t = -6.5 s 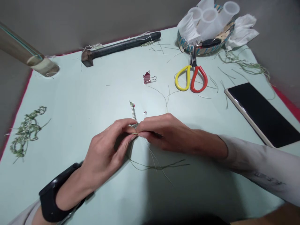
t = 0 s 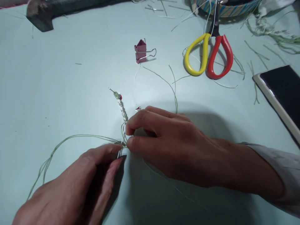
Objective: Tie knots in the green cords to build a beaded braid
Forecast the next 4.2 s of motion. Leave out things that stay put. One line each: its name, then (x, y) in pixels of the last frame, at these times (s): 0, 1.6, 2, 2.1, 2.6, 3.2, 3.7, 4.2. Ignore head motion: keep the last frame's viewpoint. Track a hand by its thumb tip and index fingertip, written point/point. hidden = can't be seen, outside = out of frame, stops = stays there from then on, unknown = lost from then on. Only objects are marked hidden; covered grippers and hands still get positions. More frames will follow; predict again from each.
green cord braid with beads: (125, 122) (127, 116) (128, 114) (128, 114) (128, 119) (127, 118) (130, 117) (131, 116)
right hand: (139, 141)/(128, 148) (131, 131)/(132, 141) (131, 130)/(130, 139) (130, 129)/(131, 137) (136, 130)/(134, 139) (138, 131)/(125, 137) (138, 131)/(133, 144) (135, 129)/(136, 139)

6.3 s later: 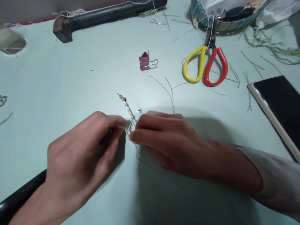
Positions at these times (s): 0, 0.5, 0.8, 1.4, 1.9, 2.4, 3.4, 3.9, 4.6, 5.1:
green cord braid with beads: (132, 119) (128, 120) (128, 120) (128, 120) (129, 120) (125, 124) (128, 124) (122, 125) (122, 119) (122, 124)
left hand: (119, 130)/(127, 126) (112, 114)/(112, 108) (110, 113)/(111, 108) (90, 147)/(106, 135) (124, 139)/(132, 134) (119, 145)/(132, 144) (129, 142)/(138, 150) (126, 139)/(127, 147) (121, 136)/(121, 144) (122, 136)/(123, 142)
right hand: (142, 136)/(133, 146) (145, 137)/(140, 155) (150, 137)/(145, 157) (139, 140)/(138, 152) (139, 137)/(137, 144) (146, 168)/(152, 165) (162, 183)/(161, 199) unknown

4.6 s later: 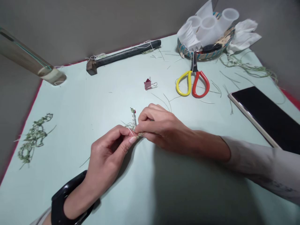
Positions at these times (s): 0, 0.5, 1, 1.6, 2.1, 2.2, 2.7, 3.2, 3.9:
right hand: (140, 128)/(137, 135) (143, 133)/(133, 134) (144, 127)/(137, 137) (142, 133)/(145, 139) (157, 122)/(148, 119) (160, 128)/(149, 125) (143, 135)/(145, 139) (153, 144)/(152, 149) (163, 117)/(168, 122)

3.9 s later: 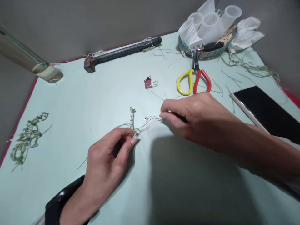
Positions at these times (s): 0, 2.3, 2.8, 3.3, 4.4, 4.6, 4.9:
right hand: (164, 116)/(169, 122) (252, 208)/(234, 212) outside/(237, 216) (178, 122)/(167, 126) (168, 119)/(163, 120) (161, 125)/(160, 124) (164, 128)/(165, 133)

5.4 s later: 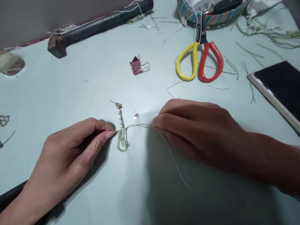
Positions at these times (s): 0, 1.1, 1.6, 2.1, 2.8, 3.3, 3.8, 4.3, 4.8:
green cord braid with beads: (122, 128) (122, 128) (123, 128) (124, 128) (123, 129) (123, 128) (123, 128) (124, 127) (132, 121)
left hand: (110, 135)/(111, 136) (109, 132)/(111, 139) (106, 131)/(110, 135) (92, 130)/(102, 131) (87, 149)/(111, 138) (103, 131)/(116, 124) (102, 128)/(112, 130) (104, 136)/(117, 133) (92, 153)/(116, 152)
right hand: (163, 125)/(158, 131) (157, 134)/(160, 140) (160, 134)/(158, 138) (160, 135)/(161, 140) (163, 134)/(161, 143) (159, 135)/(163, 143) (169, 129)/(170, 146) (169, 132)/(172, 150) (176, 137)/(177, 157)

